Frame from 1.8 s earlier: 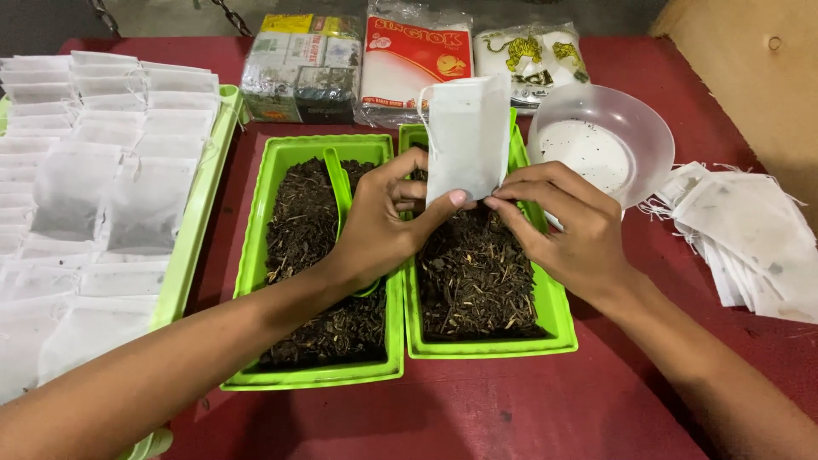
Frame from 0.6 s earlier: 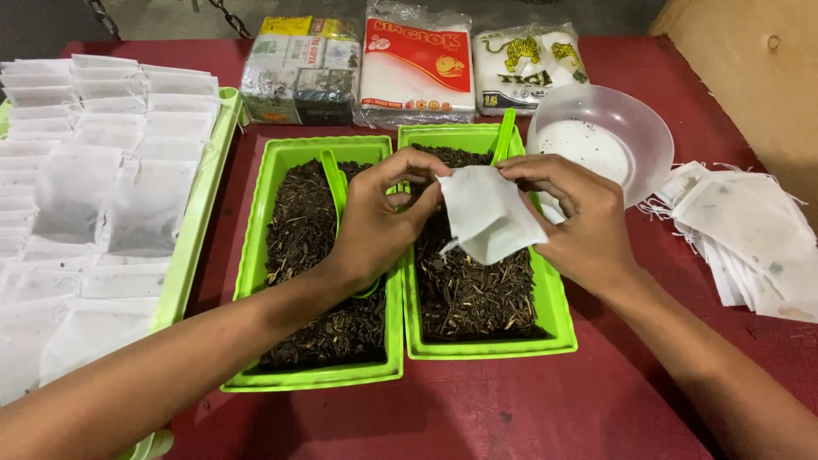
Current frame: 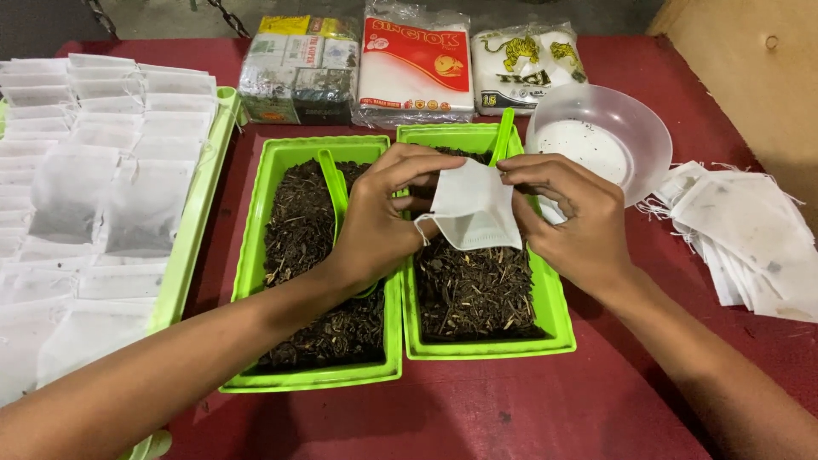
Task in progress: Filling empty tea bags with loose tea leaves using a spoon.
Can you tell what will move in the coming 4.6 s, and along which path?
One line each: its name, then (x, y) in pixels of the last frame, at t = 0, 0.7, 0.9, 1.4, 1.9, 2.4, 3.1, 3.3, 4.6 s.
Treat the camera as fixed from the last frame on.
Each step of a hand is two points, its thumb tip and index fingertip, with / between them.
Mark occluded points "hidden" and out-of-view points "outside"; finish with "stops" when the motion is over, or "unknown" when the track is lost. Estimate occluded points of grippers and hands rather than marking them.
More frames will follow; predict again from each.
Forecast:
white drawstring tea bag: (474, 206) (483, 155) (487, 160) (481, 151) (478, 139) (491, 134) (483, 133) (486, 132) (478, 105)
left hand: (452, 213)/(459, 164) (449, 180)/(454, 173) (453, 184)/(453, 175) (455, 186)/(454, 171) (442, 183)/(446, 159) (451, 172)/(456, 148) (437, 159)/(453, 154) (440, 156)/(454, 160) (459, 162)/(459, 143)
right hand: (518, 194)/(505, 180) (498, 198)/(483, 181) (500, 198)/(486, 181) (497, 195)/(487, 174) (491, 177)/(484, 153) (494, 176)/(483, 150) (488, 178)/(484, 159) (489, 179)/(483, 158) (487, 154)/(477, 130)

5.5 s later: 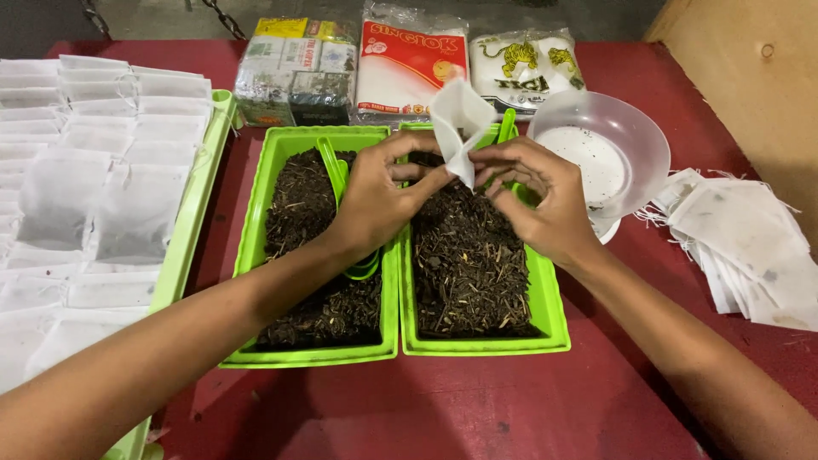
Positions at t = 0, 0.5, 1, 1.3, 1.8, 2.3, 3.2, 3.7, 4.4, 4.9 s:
white drawstring tea bag: (460, 130) (480, 145) (470, 165) (464, 171) (480, 171) (466, 170) (458, 145) (448, 162) (477, 148) (482, 161)
left hand: (452, 174)/(450, 152) (451, 175)/(456, 166) (431, 164)/(438, 156) (424, 159)/(435, 151) (459, 192)/(461, 190) (431, 157)/(438, 152) (453, 161)/(456, 163) (442, 158)/(429, 165) (445, 168)/(451, 169) (440, 162)/(448, 151)
right hand: (483, 187)/(474, 157) (495, 177)/(486, 162) (506, 169)/(498, 155) (507, 174)/(496, 158) (481, 185)/(471, 170) (497, 177)/(487, 166) (480, 185)/(508, 110) (464, 205)/(494, 148) (467, 194)/(519, 100) (494, 172)/(535, 106)

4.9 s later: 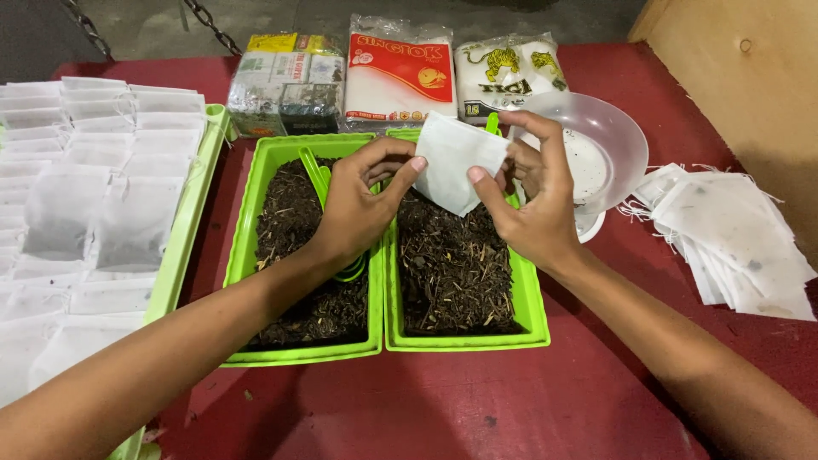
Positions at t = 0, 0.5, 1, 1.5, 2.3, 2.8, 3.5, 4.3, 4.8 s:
white drawstring tea bag: (458, 162) (453, 168) (429, 165) (419, 167) (424, 166) (426, 167) (424, 164) (440, 166) (435, 168)
green plastic spoon: (492, 126) (492, 126) (492, 126) (492, 126) (473, 152) (477, 135) (477, 143) (531, 73) (446, 96)
left hand: (419, 165)/(426, 154) (430, 178)/(429, 167) (402, 156)/(411, 141) (397, 155)/(400, 137) (411, 158)/(414, 146) (412, 159)/(415, 150) (407, 154)/(414, 148) (423, 167)/(425, 146) (419, 161)/(423, 138)
right hand: (470, 171)/(503, 107) (456, 198)/(489, 132) (492, 151)/(500, 93) (496, 158)/(477, 121) (483, 120)/(489, 119) (502, 97)/(513, 100) (500, 101)/(508, 105) outside/(642, 4) (531, 74)/(551, 68)

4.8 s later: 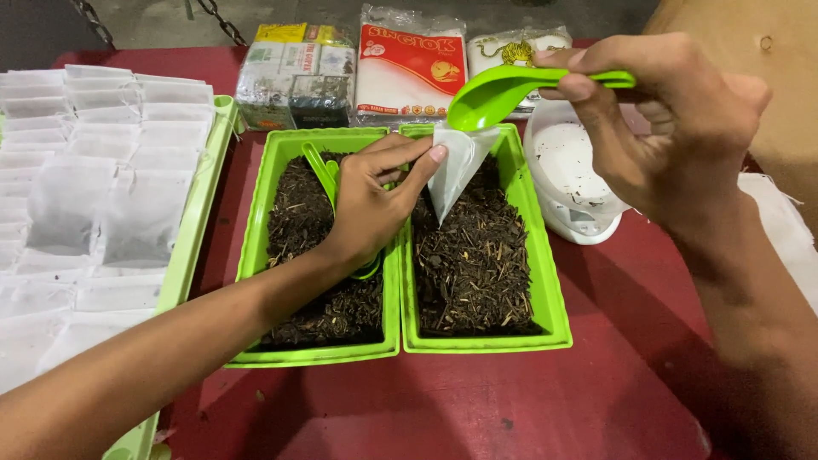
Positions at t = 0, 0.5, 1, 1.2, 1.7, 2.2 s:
green plastic spoon: (518, 87) (506, 126) (500, 139) (509, 136) (520, 127) (567, 60)
left hand: (442, 157)/(446, 133) (429, 146)/(436, 137) (432, 150)/(434, 139) (431, 149)/(435, 141) (432, 149)/(437, 140) (438, 155)/(441, 138)
right hand: (568, 68)/(591, 61) (518, 105)/(518, 97) (501, 118)/(511, 116) (518, 104)/(522, 102) (540, 85)/(548, 84) outside/(644, 3)

